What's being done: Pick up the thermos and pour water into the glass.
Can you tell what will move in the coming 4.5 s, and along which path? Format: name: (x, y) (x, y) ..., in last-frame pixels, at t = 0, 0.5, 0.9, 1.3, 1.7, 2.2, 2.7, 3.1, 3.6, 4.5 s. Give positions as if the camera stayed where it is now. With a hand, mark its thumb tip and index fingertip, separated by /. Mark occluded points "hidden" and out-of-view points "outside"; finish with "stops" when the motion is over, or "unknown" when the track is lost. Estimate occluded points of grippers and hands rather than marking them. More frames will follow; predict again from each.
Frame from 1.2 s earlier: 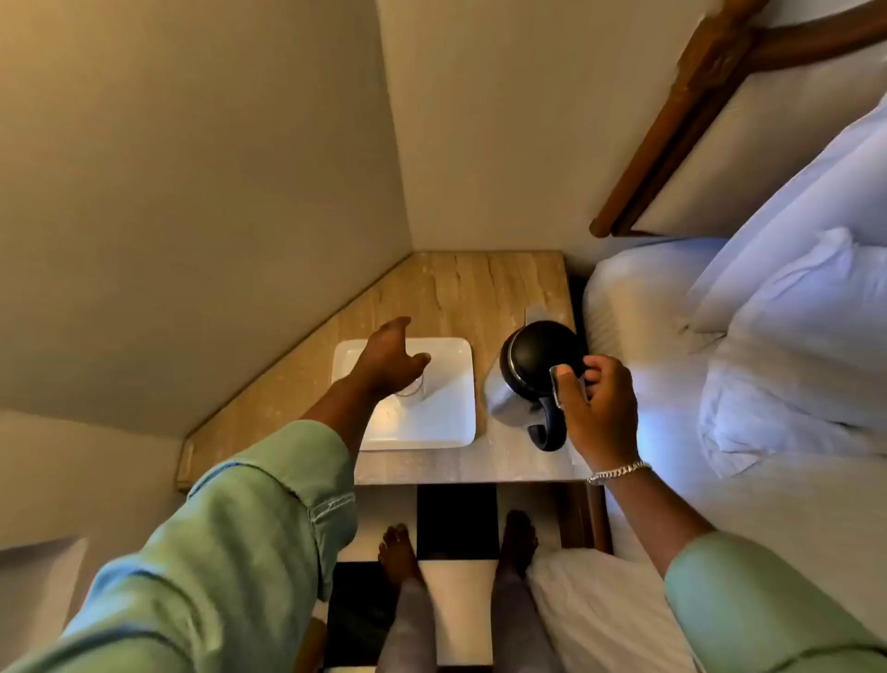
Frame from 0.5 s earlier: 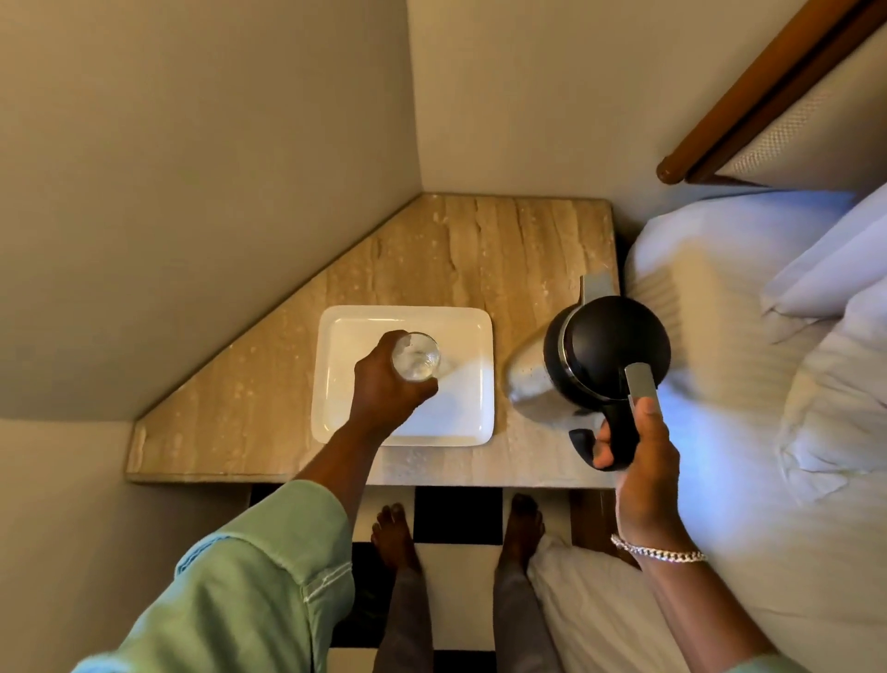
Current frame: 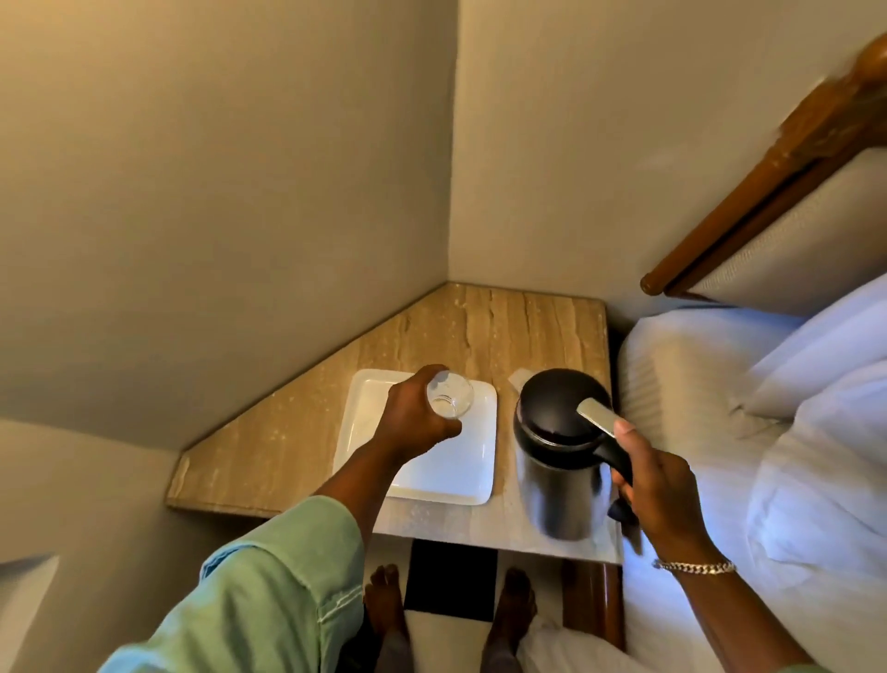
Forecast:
small clear drinking glass: (448, 395) (442, 399) (446, 399) (451, 417) (462, 410) (463, 409) (466, 414) (467, 417) (469, 412) (460, 416)
steel thermos with black lid and handle: (561, 451) (572, 471) (595, 476) (622, 468) (638, 447) (673, 433) (713, 463) (726, 469) (711, 496) (625, 528)
left hand: (463, 430)/(450, 373) (468, 434)/(444, 372) (473, 435)/(447, 372) (485, 454)/(456, 384) (491, 447)/(461, 384) (491, 446)/(460, 381) (493, 448)/(462, 382) stops
right hand: (619, 428)/(609, 486) (580, 364)/(626, 436) (546, 343)/(613, 410) (494, 308)/(584, 354) (456, 290)/(548, 316) (464, 273)/(529, 303) (473, 258)/(577, 290) (496, 260)/(587, 305) (514, 274)/(608, 341) (762, 440)/(680, 517)

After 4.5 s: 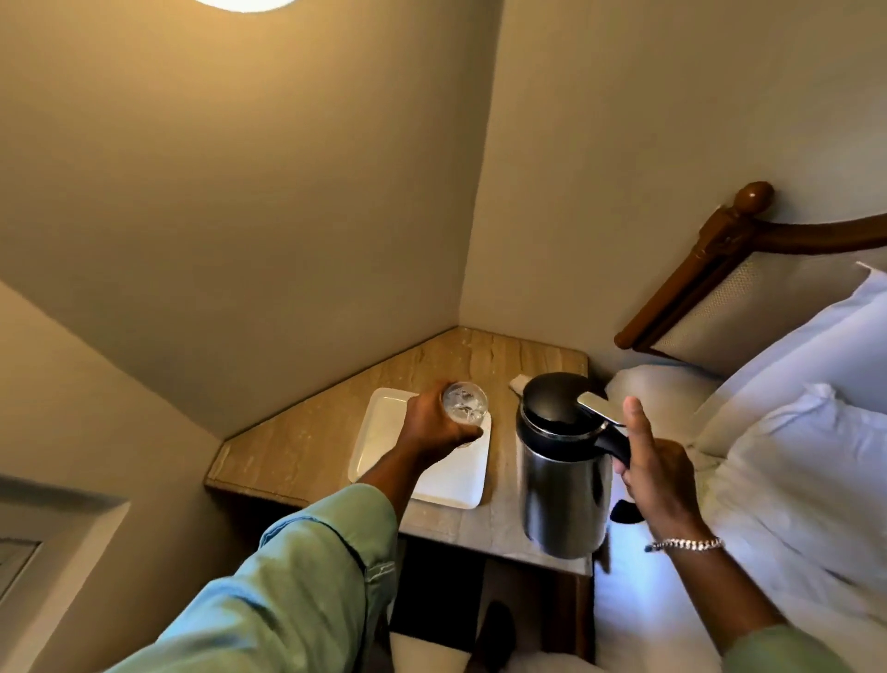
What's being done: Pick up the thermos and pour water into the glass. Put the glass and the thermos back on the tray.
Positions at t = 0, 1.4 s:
small clear drinking glass: (463, 405) (431, 433)
steel thermos with black lid and handle: (564, 462) (534, 444)
left hand: (486, 433)/(463, 387) (451, 448)/(417, 413)
right hand: (642, 405)/(603, 467) (575, 480)/(544, 485)

